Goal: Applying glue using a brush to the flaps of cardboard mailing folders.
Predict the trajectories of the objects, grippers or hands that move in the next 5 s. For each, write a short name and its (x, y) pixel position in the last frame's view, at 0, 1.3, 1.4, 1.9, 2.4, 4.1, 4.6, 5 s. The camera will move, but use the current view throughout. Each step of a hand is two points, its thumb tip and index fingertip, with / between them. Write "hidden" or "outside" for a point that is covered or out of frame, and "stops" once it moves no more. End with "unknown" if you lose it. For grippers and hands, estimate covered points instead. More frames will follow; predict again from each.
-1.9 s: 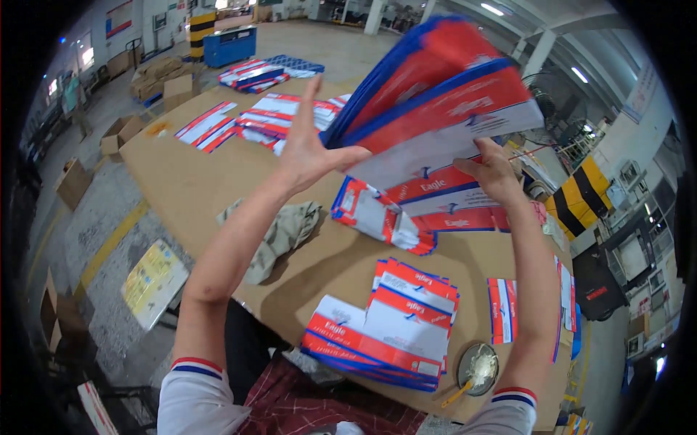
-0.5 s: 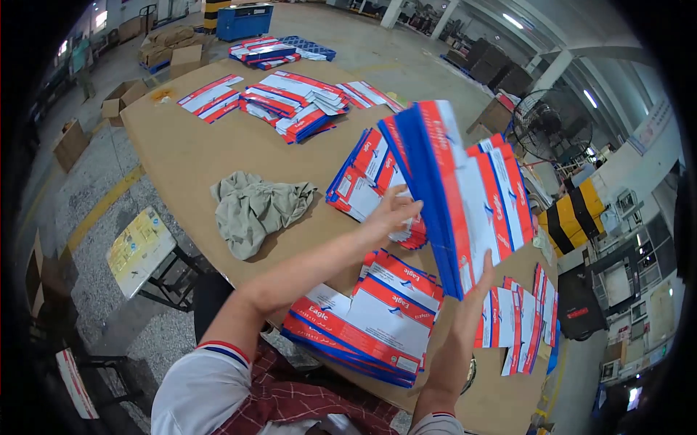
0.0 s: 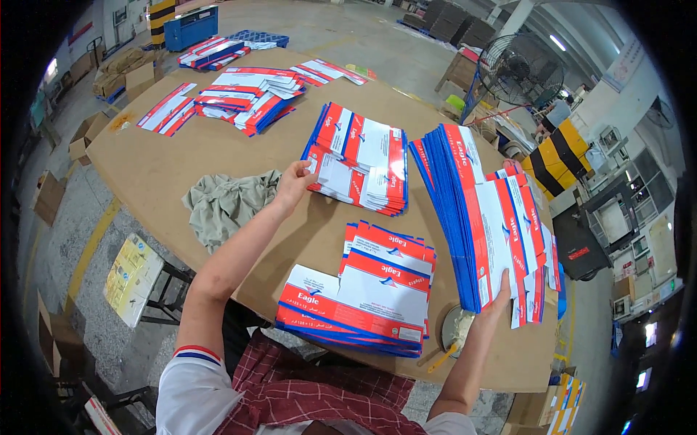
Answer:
bundle of red, white and blue flat cartons: (481, 217) (401, 154) (403, 155) (409, 159) (455, 187) (390, 196) (392, 204) (396, 199)
stack of red, white and blue flat cartons: (359, 160) (344, 164) (347, 164) (343, 167) (340, 165) (347, 161) (352, 164) (354, 162)
left hand: (317, 176)/(309, 166) (326, 133)/(320, 145) (327, 133)/(324, 144) (327, 140)/(326, 144) (322, 127)/(317, 132) (371, 185)/(373, 189) (316, 178)/(312, 182) (328, 181)/(320, 178)
right hand: (507, 269)/(501, 259) (424, 183)/(418, 181) (425, 184)/(419, 182) (430, 186)/(425, 183) (480, 212)/(478, 212) (400, 154)/(408, 150) (395, 175)/(417, 181) (394, 177)/(418, 185)

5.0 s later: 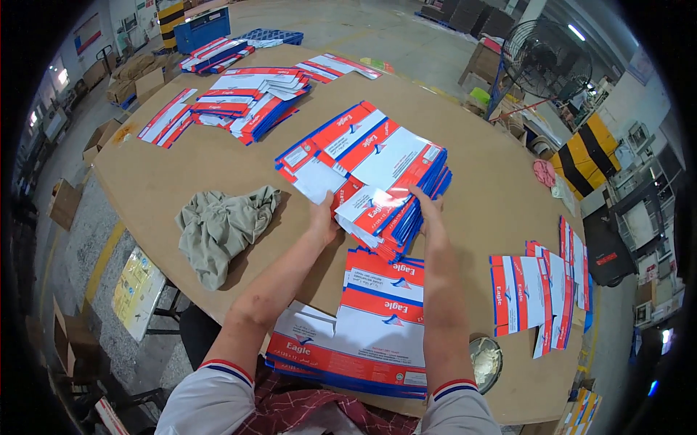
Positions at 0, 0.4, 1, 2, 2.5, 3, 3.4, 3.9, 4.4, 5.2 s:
bundle of red, white and blue flat cartons: (412, 212) (391, 223) (372, 231) (355, 205) (342, 256) stops
stack of red, white and blue flat cartons: (365, 169) (362, 174) (383, 175) (335, 149) (338, 188) (345, 204) stops
yellow glue brush: (455, 392) (455, 392) (455, 392) (455, 392) (455, 392) (455, 392) (455, 392) (455, 392) (460, 396) (389, 341)
left hand: (333, 193)/(325, 189) (318, 188)/(319, 183) (321, 170)/(326, 172) (341, 219)/(336, 195) (307, 202)/(313, 192) (310, 377)/(320, 364) (309, 372)/(312, 352) (313, 338)/(317, 320) stops
right hand: (410, 187)/(439, 194) (398, 198)/(427, 211) (374, 210)/(401, 234) (380, 205)/(366, 204) (425, 370)/(432, 358) (432, 364)/(441, 354) (411, 367)/(422, 357) (425, 381)/(429, 372) (448, 404)/(452, 396) (409, 347)/(400, 338)

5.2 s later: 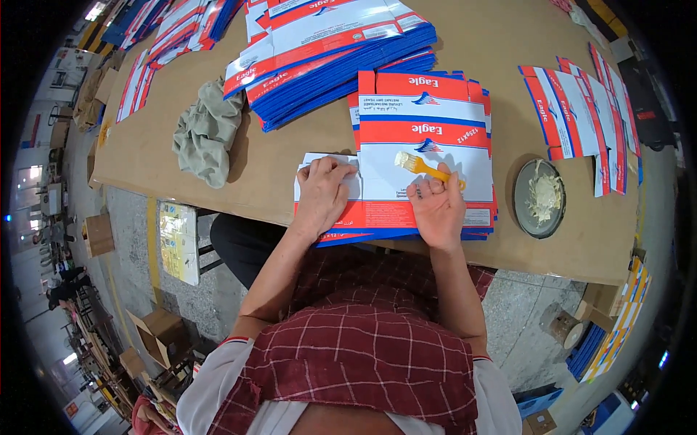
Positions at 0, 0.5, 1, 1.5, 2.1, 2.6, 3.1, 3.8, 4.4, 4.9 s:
yellow glue brush: (429, 171) (430, 169) (430, 174) (420, 206) (405, 206) (406, 204) (404, 204) (402, 217) (410, 223) (410, 226)
left hand: (338, 187)/(346, 167) (329, 202)/(326, 168) (327, 221)/(336, 215) (329, 218)/(328, 213) (329, 221)/(324, 223) (332, 222)/(320, 225) (333, 224)/(318, 226) (331, 229)/(327, 232) (338, 230)/(329, 235) (339, 231)/(329, 237)
right hand: (455, 174)/(441, 164) (460, 176)/(444, 164) (457, 177)/(439, 171) (440, 188)/(419, 191) (411, 187)/(395, 198) (417, 183)/(398, 196) (414, 182)/(397, 196) (400, 203)/(399, 204) (393, 209)/(397, 211) (389, 215)/(394, 218)

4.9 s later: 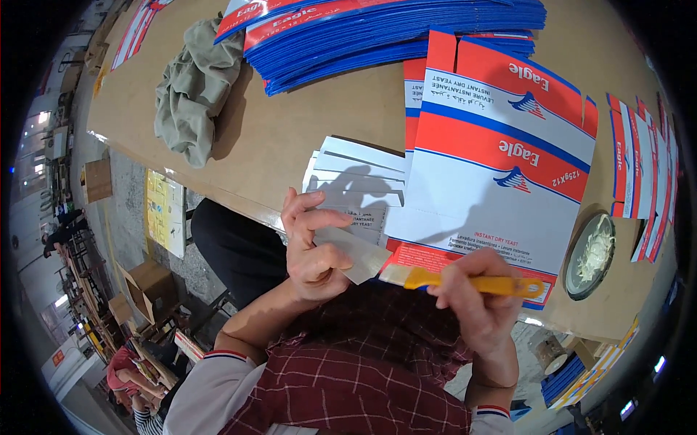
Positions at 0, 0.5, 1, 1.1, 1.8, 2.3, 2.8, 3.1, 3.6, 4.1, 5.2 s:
flat Eagle carton with flap: (487, 185) (485, 188) (482, 190) (482, 191) (481, 193) (481, 195) (480, 196) (479, 196) (484, 202) (482, 201) (467, 182)
yellow glue brush: (457, 282) (455, 257) (468, 247) (469, 251) (457, 250) (461, 244) (453, 247) (451, 242) (445, 254) (437, 256) (502, 237)
left hand: (358, 257)/(343, 268) (359, 260)/(339, 271) (365, 268)/(333, 267) (364, 266)/(333, 266) (358, 257)/(329, 260) (346, 251)/(327, 261) (346, 247)/(323, 258) (350, 247)/(325, 258) (353, 245)/(328, 256) (349, 243)/(328, 252) (382, 268)/(381, 225)
right hand: (440, 275)/(446, 280) (452, 246)/(452, 256) (472, 240)/(467, 240) (468, 248)/(461, 247) (451, 249)/(441, 245) (465, 239)/(449, 239) (456, 243)/(442, 241) (462, 226)/(442, 234) (467, 236)/(436, 244) (463, 238)/(429, 249) (522, 255)/(510, 233)

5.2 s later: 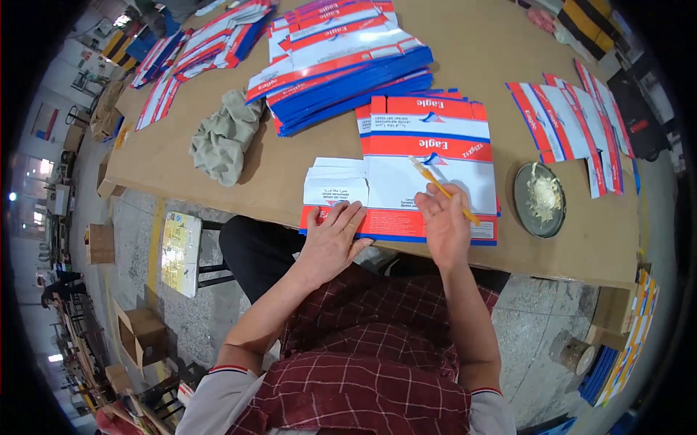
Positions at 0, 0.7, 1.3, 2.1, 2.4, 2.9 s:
yellow glue brush: (441, 188) (454, 188) stops
grey-green cloth rag: (225, 137) (274, 185) (319, 209) (220, 162) (211, 152) (211, 152)
left hand: (368, 243)/(361, 209) (267, 180)/(263, 157) (365, 224)/(371, 209) (227, 122)/(228, 109) (364, 236)/(364, 210) (338, 204)/(341, 193)
right hand: (461, 195)/(446, 185) (469, 197)/(455, 184) stops

